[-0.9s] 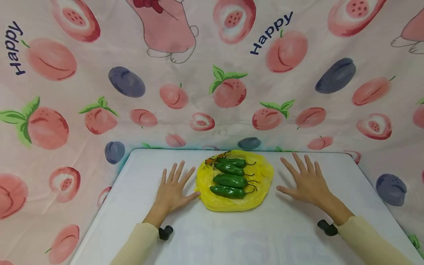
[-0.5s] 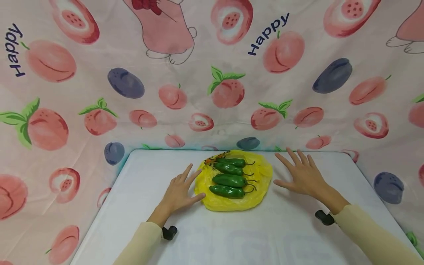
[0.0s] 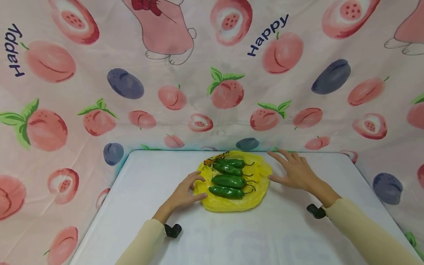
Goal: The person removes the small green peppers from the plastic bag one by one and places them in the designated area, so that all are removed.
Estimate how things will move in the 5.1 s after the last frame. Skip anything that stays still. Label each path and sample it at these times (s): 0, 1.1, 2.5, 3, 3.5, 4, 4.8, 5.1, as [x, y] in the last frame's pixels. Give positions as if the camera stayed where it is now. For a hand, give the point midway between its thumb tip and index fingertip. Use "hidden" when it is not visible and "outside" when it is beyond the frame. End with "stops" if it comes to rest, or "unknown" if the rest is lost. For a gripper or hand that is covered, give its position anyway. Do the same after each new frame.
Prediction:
small green pepper: [233, 163] [233, 163] [231, 162] [231, 162] [233, 161] [236, 161] [249, 156] [258, 156]
right hand: [269, 165] [240, 160] [230, 165] [230, 164] [234, 164] [236, 163] [249, 156] [257, 155]

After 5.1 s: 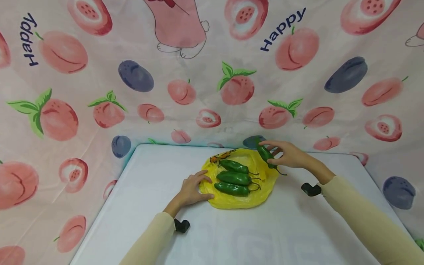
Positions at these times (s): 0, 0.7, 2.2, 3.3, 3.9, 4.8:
small green pepper: [266, 155] [289, 158] [289, 164] stops
right hand: [265, 154] [286, 156] [289, 161] stops

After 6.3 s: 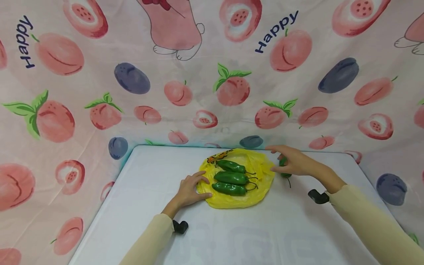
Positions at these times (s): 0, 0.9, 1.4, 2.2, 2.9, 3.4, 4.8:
small green pepper: [232, 177] [232, 177] [232, 177] [230, 177] [230, 178] [229, 177] [249, 166]
right hand: [269, 160] [237, 165] [227, 170] [228, 177] [229, 180] [228, 179] [250, 167]

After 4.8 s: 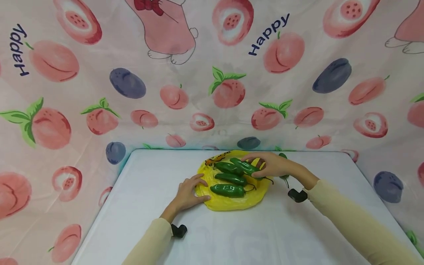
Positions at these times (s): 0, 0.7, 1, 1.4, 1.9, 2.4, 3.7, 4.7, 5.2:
small green pepper: [246, 167] [266, 164] [278, 162] [289, 161] [296, 160] [298, 162] [297, 167] stops
right hand: [247, 168] [267, 165] [277, 163] [288, 161] [295, 160] [297, 160] [296, 165] stops

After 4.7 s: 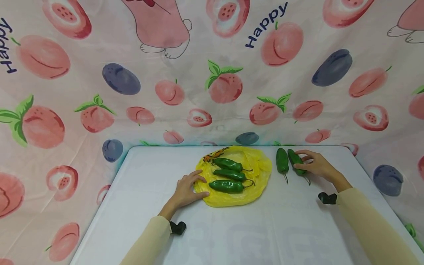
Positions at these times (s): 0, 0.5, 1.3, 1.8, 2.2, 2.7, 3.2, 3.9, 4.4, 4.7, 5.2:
right hand: [295, 160] [295, 159] [295, 160] [296, 161] [298, 160] [294, 157] [283, 155] [260, 153] [248, 154] [241, 155] [233, 159]

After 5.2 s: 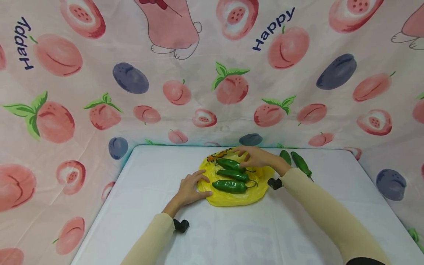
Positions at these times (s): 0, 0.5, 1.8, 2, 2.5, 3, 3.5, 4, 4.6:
right hand: [236, 159] [232, 162] [231, 164] stops

